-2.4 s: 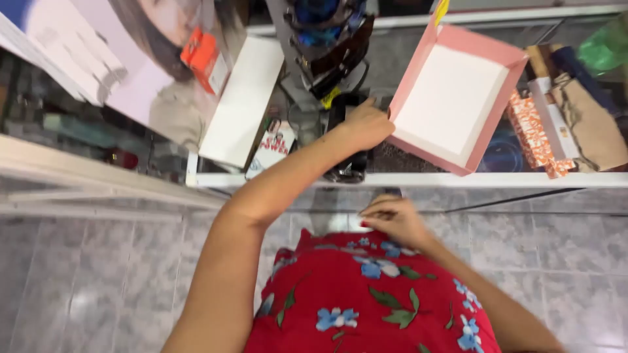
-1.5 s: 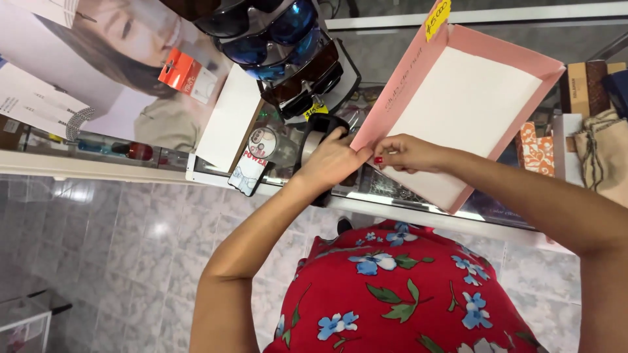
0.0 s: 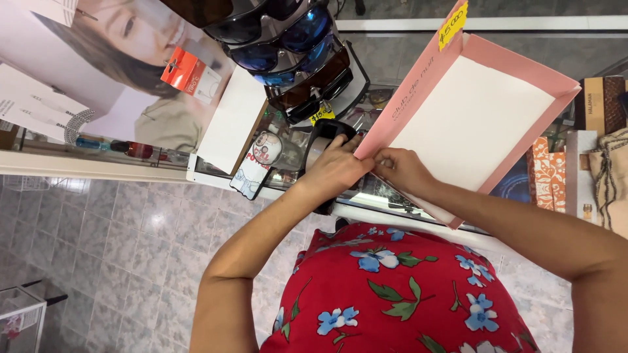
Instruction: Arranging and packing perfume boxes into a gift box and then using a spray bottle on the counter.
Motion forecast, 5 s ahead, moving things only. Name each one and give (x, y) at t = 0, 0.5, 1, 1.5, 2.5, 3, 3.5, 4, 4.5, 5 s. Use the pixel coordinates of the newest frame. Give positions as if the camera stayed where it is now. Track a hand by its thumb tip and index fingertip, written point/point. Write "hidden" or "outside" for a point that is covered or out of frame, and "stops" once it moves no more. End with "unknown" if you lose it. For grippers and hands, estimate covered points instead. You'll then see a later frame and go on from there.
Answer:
pink Club de Nuit display box: (469, 126) (468, 124) (458, 129) (454, 119) (448, 151) (436, 148) (443, 148) (443, 157) stops
left hand: (364, 168)/(365, 167) (365, 169)/(366, 169) (370, 176)/(362, 163) (326, 132)/(331, 104) (519, 247)/(543, 212) (526, 190)/(532, 187) (519, 212)/(525, 190) (296, 223)/(295, 208) (295, 213)/(293, 204) (294, 211)/(286, 204)
right hand: (372, 168)/(373, 166) (382, 181)/(368, 175) (439, 109)/(448, 108) (601, 71)/(597, 63) (569, 118)/(573, 89) (565, 122)/(560, 118) (565, 137)/(575, 94) (342, 211)/(337, 200) (296, 212)/(296, 209) (305, 217)/(308, 222)

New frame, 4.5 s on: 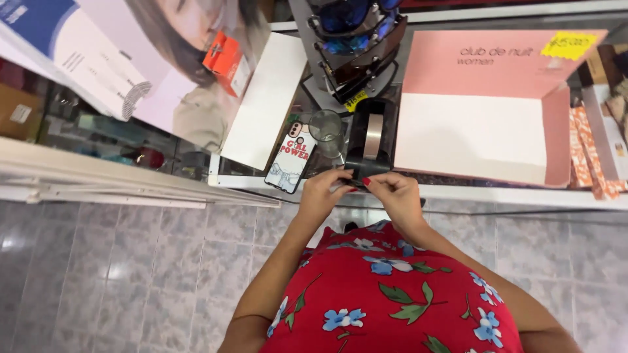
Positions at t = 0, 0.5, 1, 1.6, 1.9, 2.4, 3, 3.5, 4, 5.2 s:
pink Club de Nuit display box: (481, 120) (481, 120) (481, 120) (474, 116) (542, 116) (546, 155) (546, 167) (542, 167) (543, 169) (564, 89)
piece of clear tape: hidden (361, 186) (407, 207) (583, 76) outside outside outside outside outside hidden
left hand: (354, 187)/(353, 177) (353, 185)/(344, 179) (365, 181)/(371, 165) (581, 111)/(560, 113) outside outside outside outside outside outside
right hand: (365, 180)/(363, 177) (365, 190)/(366, 196) (408, 211)/(409, 202) (576, 71)/(601, 24) outside (626, 105)/outside outside outside (626, 129)/outside (564, 139)/(539, 153)

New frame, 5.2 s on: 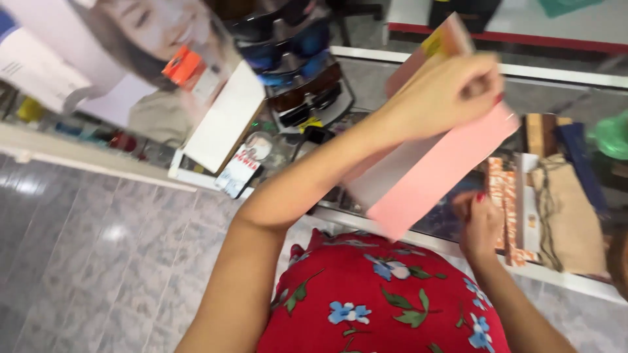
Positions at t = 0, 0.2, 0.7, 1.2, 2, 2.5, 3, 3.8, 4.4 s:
pink Club de Nuit display box: (432, 152) (437, 135) (433, 172) (410, 193) (403, 203) (389, 240) (393, 257) (416, 257) (416, 259)
piece of clear tape: hidden hidden hidden (300, 215) (298, 210) (360, 224) (486, 253) (498, 225) hidden
left hand: (490, 97)/(487, 99) (491, 60)/(490, 62) (492, 116)/(469, 100) (463, 149)/(441, 140) (456, 171)/(430, 149) (428, 222)/(430, 197) (425, 266)/(446, 238) (472, 267)/(493, 231) (471, 275)/(477, 245)
right hand: (475, 196)/(455, 204) (389, 238)/(380, 232) (300, 204)/(302, 201) (293, 220)/(293, 231) (294, 212)/(293, 225) outside (508, 241)/(507, 198) (506, 237)/(513, 210) (477, 243)/(489, 192)

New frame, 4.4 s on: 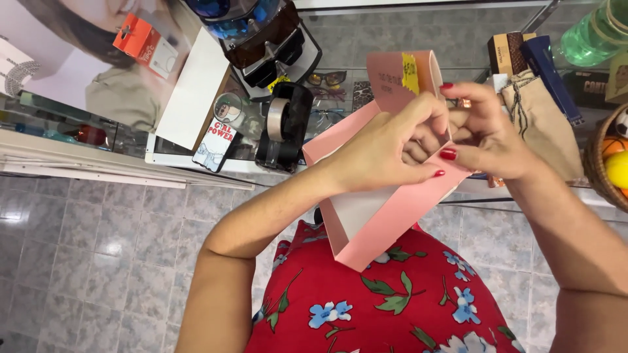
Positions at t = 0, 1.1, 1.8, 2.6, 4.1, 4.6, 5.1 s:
pink Club de Nuit display box: (391, 181) (399, 112) (387, 101) stops
beige cloth: (545, 123) (545, 123) (541, 115) outside (456, 56) (432, 104) (541, 104)
slim white perfume box: (461, 148) (461, 148) (461, 148) (582, 124) (406, 99) (384, 117) (399, 102)
left hand: (437, 171)/(436, 136) (372, 180)/(378, 153) (380, 165)/(375, 154) (552, 121)/(554, 117) (388, 111)/(412, 102) (380, 107)/(401, 110) (384, 136)/(393, 112)
right hand: (445, 150)/(448, 92) (463, 115)/(467, 90) (521, 125)/(523, 119) outside (455, 76)/(460, 59) (423, 123)/(428, 102) (508, 102)/(520, 78)

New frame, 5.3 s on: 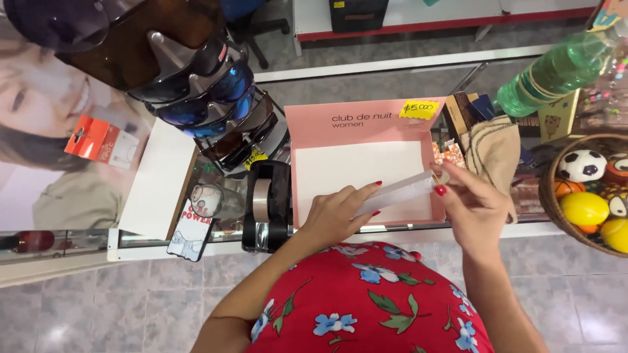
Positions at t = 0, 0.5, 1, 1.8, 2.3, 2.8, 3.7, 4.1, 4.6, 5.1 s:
beige cloth: (494, 155) (494, 155) (494, 155) (494, 155) (494, 155) (494, 155) (494, 155) (505, 142) (459, 167) (399, 154)
slim white perfume box: (397, 192) (389, 199) (353, 197) (306, 179) (303, 188) stops
slim orange patterned perfume box: (456, 157) (456, 157) (456, 157) (456, 157) (456, 157) (466, 180) (507, 174) (419, 178) (378, 190) (387, 220)
left hand: (374, 213)/(378, 184) (370, 221)/(377, 194) (339, 227)/(344, 213) (278, 228)/(288, 218) (299, 226)/(304, 217) (377, 209)/(385, 201) (418, 199)/(420, 182) (414, 181)/(414, 180) (380, 172)/(385, 170) (386, 176)/(390, 172)
right hand: (440, 189)/(450, 164) (425, 191)/(423, 167) (367, 192)/(372, 162) (306, 177)/(305, 152) (475, 180)/(479, 168) (456, 194)/(475, 173) (483, 186)/(481, 168) (501, 166)/(516, 147) (461, 167)/(464, 152) (405, 179)/(391, 160)

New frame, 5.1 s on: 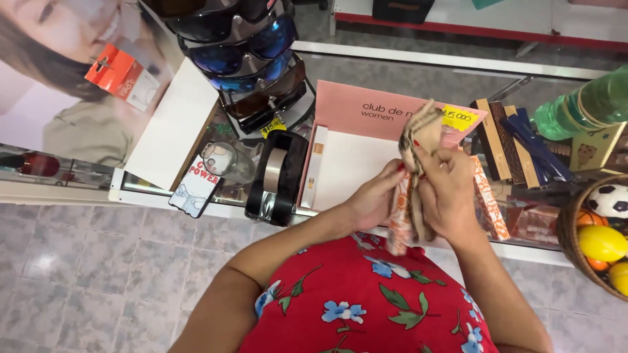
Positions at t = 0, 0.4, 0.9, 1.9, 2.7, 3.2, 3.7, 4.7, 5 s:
beige cloth: (424, 147) (409, 173) (457, 192) (567, 189) (567, 189) (531, 188) (427, 177) (501, 163) (478, 193)
slim orange patterned perfume box: (400, 208) (399, 206) (370, 168) (456, 185) (468, 170) stops
slim orange patterned perfume box: (464, 177) (464, 177) (464, 177) (464, 177) (494, 185) (433, 177) (437, 167) (414, 197) (416, 203)
left hand: (404, 168)/(409, 165) (394, 164)/(405, 170) (363, 139)/(381, 138) (434, 179)/(431, 147) (447, 191)/(446, 163) (429, 169)/(440, 173) (412, 161)/(424, 142) (408, 188)/(427, 181) (408, 192)/(424, 194)
right hand: (423, 175)/(414, 153) (393, 200)/(407, 226) (468, 206)/(455, 200) (445, 215)/(450, 195) (487, 216)/(501, 190) (498, 206)/(517, 188) (420, 198)/(413, 193) (494, 172)/(501, 155) (476, 180)/(481, 163)

